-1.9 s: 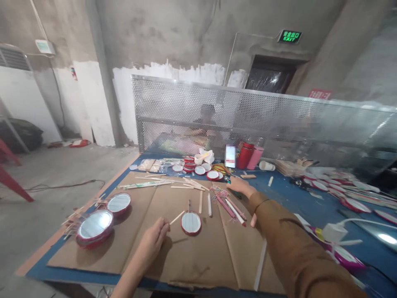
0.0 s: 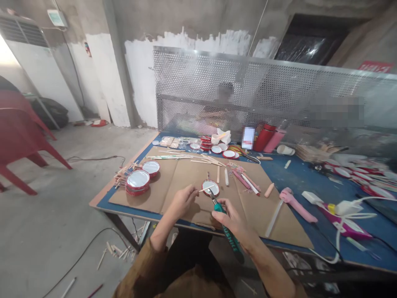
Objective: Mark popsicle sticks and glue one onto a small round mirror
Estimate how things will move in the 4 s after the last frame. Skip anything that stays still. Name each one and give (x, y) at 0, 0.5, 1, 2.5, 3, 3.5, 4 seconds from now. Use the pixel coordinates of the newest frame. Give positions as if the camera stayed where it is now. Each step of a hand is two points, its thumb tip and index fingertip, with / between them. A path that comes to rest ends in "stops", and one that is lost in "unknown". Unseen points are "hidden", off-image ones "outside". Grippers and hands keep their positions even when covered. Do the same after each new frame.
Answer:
teal-handled cutting pliers: (223, 220) (221, 218) (220, 218) (216, 223) (210, 220) (211, 219) (221, 215)
wooden popsicle stick: (203, 190) (202, 190) (203, 190) (203, 196) (196, 195) (200, 196) (204, 197)
left hand: (197, 191)/(196, 198) (198, 191)/(196, 198) (197, 192)/(195, 198) (203, 197)/(197, 200) (199, 195)/(199, 203) (205, 199)/(203, 208) (204, 198)/(199, 200)
right hand: (212, 210)/(215, 206) (211, 210)/(213, 205) (210, 212)/(211, 207) (208, 216)/(207, 197) (203, 219)/(203, 196) (210, 240)/(210, 205) (222, 232)/(215, 210)

